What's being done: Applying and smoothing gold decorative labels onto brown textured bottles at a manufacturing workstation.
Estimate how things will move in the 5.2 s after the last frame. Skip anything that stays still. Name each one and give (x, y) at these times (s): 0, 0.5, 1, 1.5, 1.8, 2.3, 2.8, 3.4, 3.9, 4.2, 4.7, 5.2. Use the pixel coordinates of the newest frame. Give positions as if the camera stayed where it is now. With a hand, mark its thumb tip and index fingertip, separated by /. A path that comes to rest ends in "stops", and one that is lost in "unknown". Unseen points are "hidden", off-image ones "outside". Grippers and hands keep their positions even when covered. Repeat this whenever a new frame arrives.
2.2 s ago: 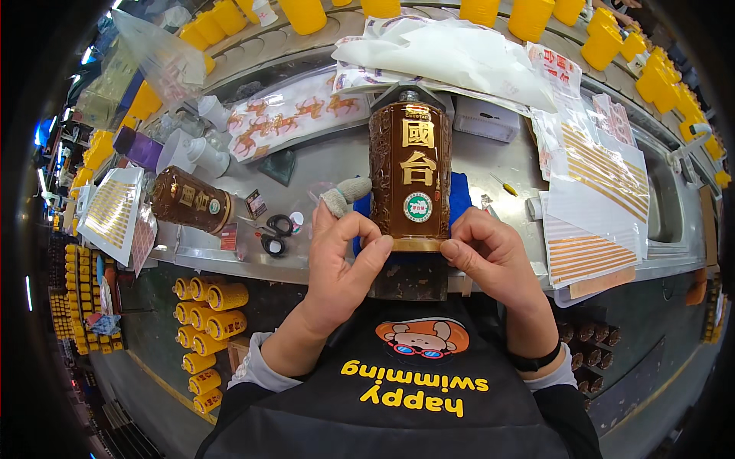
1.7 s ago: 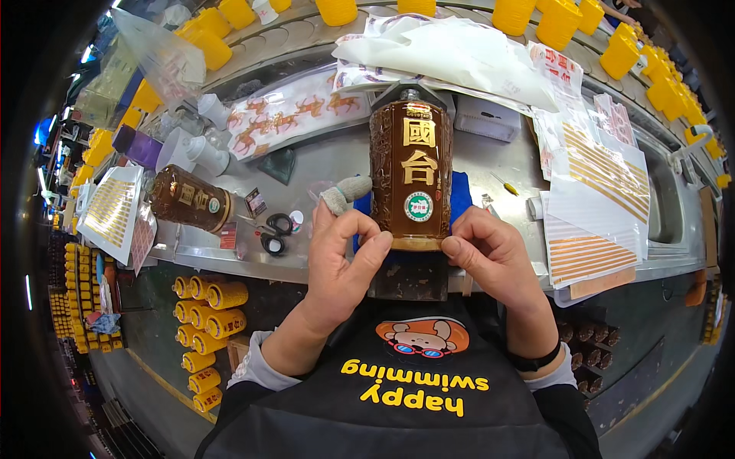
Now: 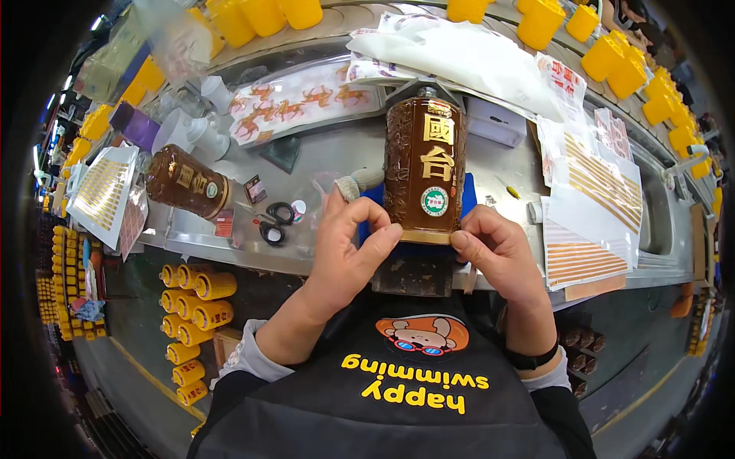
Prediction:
brown textured bottle with gold characters: (424, 166) (428, 166) (431, 166) (433, 166) (437, 167) (441, 167) (430, 167) (434, 167) (436, 165) (436, 167) (424, 167) (424, 165)
gold decorative strip: (425, 238) (428, 235) (433, 235) (435, 235) (440, 234) (444, 233) (435, 233) (440, 235) (443, 233) (438, 236) (427, 235) (420, 234)
left hand: (396, 232)/(380, 234) (392, 233)/(384, 233) (394, 232)/(390, 232) (395, 230)/(392, 229) (372, 227)/(367, 216) (389, 265)/(378, 223) (392, 267)/(389, 233) (391, 267)/(386, 226) (403, 242)/(394, 197) (396, 246)/(387, 190) (407, 243)/(392, 190) (407, 242)/(392, 187)
right hand: (454, 237)/(465, 248) (463, 237)/(472, 248) (470, 235)/(479, 249) (472, 235)/(481, 249) (474, 234)/(482, 249) (476, 233)/(485, 249) (477, 234)/(486, 248) (484, 235)/(491, 245) (484, 235)/(487, 246) (485, 234)/(486, 228) (445, 253)/(443, 208) (436, 247)/(430, 231)

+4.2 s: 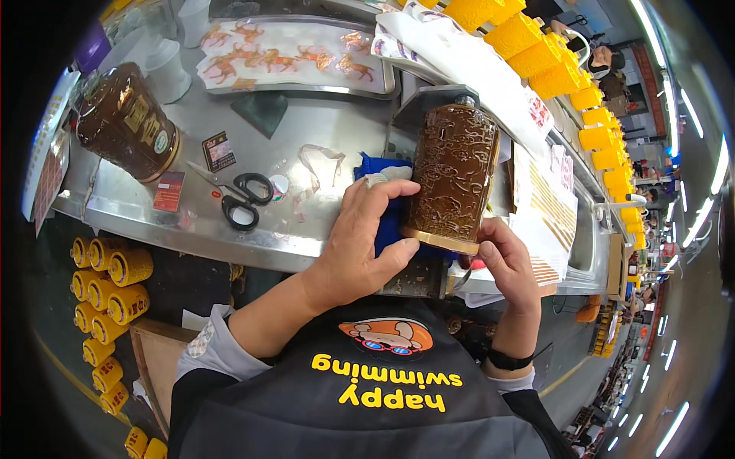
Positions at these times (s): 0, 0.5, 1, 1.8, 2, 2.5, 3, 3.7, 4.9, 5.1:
small yellow-handled blade: (490, 207) (490, 207) (490, 207) (490, 207) (490, 207) (490, 207) (490, 207) hidden (494, 251) (493, 249)
left hand: (406, 248)/(411, 188) (419, 246)/(405, 187) (419, 245)/(404, 183) (424, 233)/(404, 168) (426, 234)/(404, 169) (423, 233)/(404, 167) (423, 231)/(405, 166) (428, 251)/(432, 174) (435, 251)/(445, 174) unknown
right hand: (480, 244)/(471, 236) (452, 260)/(469, 219) (445, 253)/(452, 239) (445, 254)/(451, 244) (445, 254)/(451, 244) (449, 260)/(462, 245) (485, 205)/(487, 191) (485, 208)/(483, 201) (474, 246)/(474, 243) (474, 246)/(474, 244)

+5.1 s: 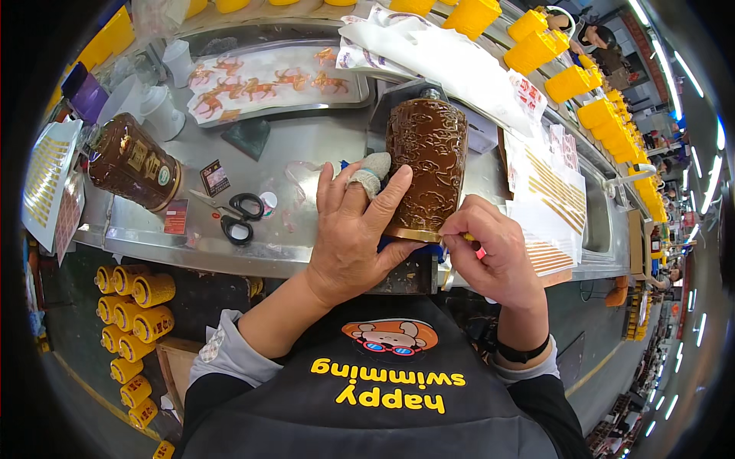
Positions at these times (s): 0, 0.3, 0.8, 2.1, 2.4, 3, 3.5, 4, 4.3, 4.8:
right hand: (455, 237)/(451, 234) (453, 239)/(450, 232) (451, 235)/(450, 232) (452, 240)/(448, 233) (451, 237)/(448, 230) (482, 198)/(483, 194) (477, 197)/(475, 185) (457, 238)/(458, 199) (440, 242)/(456, 194) (432, 237)/(455, 183)

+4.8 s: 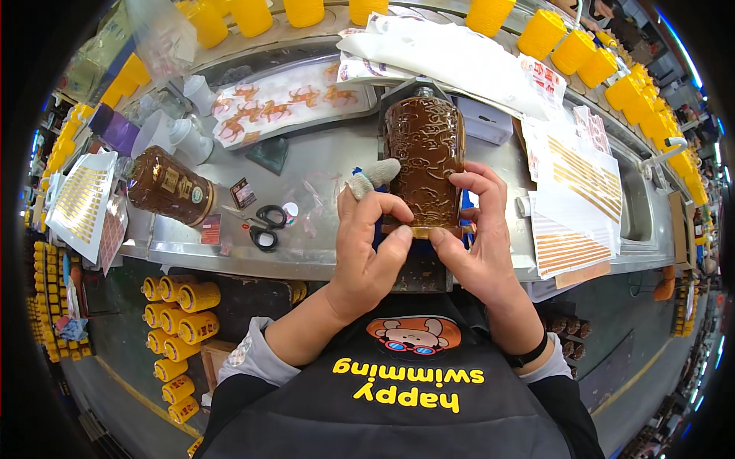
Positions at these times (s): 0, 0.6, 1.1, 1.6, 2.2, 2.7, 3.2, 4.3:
gold decorative strip: (421, 232) (425, 232) (428, 232) (429, 232) (447, 229) (463, 229) (441, 233) (455, 233)
left hand: (403, 234)/(401, 217) (411, 227)/(401, 199) (401, 221)/(389, 193) (413, 230)/(390, 196) (415, 263)/(428, 259) (423, 261)/(437, 259) (396, 251)/(404, 242) (400, 258)/(416, 259)
right hand: (441, 233)/(457, 177) (444, 229)/(460, 172) (450, 228)/(461, 173) (449, 227)/(462, 172) (449, 226)/(461, 175) (460, 244)/(466, 209) (475, 252)/(485, 242) (502, 225)/(496, 236)

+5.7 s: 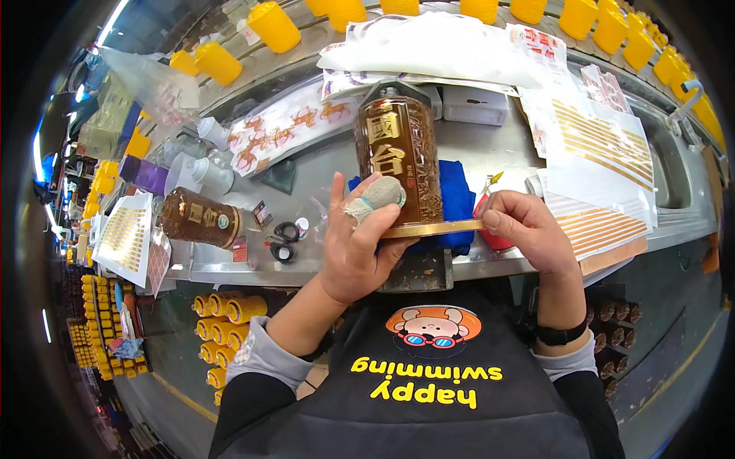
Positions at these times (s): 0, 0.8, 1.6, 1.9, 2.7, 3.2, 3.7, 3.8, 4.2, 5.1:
gold decorative strip: (431, 228) (442, 228) (429, 230) (429, 230) (435, 229) (454, 227) (443, 229) (446, 229) (433, 229) (431, 229)
left hand: (414, 238)/(401, 209) (415, 236)/(411, 216) (385, 243)/(369, 214) (384, 229)/(364, 181) (392, 253)/(378, 226) (413, 249)/(421, 233) (391, 256)/(402, 251) (390, 256)/(406, 252) (409, 236)/(398, 206) (395, 229)/(375, 194)
right hand: (486, 216)/(496, 232) (493, 210)/(498, 225) (508, 217)/(516, 233) (497, 212)/(506, 227) (496, 214)/(504, 227) (494, 214)/(509, 228) (503, 220)/(513, 235) (501, 219)/(510, 234) (495, 218)/(512, 234) (488, 215)/(504, 229)

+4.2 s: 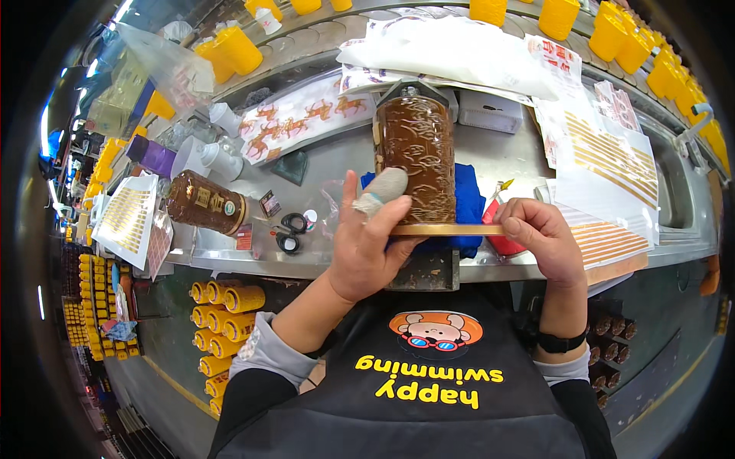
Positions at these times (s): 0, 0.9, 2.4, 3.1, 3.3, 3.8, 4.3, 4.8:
gold decorative strip: (443, 229) (442, 230) (437, 231) (464, 229) (450, 230) (443, 230) (433, 230) (435, 229)
left hand: (419, 235)/(413, 204) (406, 227)/(388, 190) (402, 225)/(377, 185) (425, 260)/(444, 253) (430, 236)/(435, 205) (400, 254)/(414, 247) (423, 237)/(414, 196) (397, 255)/(394, 241)
right hand: (504, 223)/(519, 240) (498, 219)/(512, 235) (488, 220)/(491, 232) (483, 221)/(493, 237) (482, 221)/(492, 235) (479, 223)/(488, 236) stops

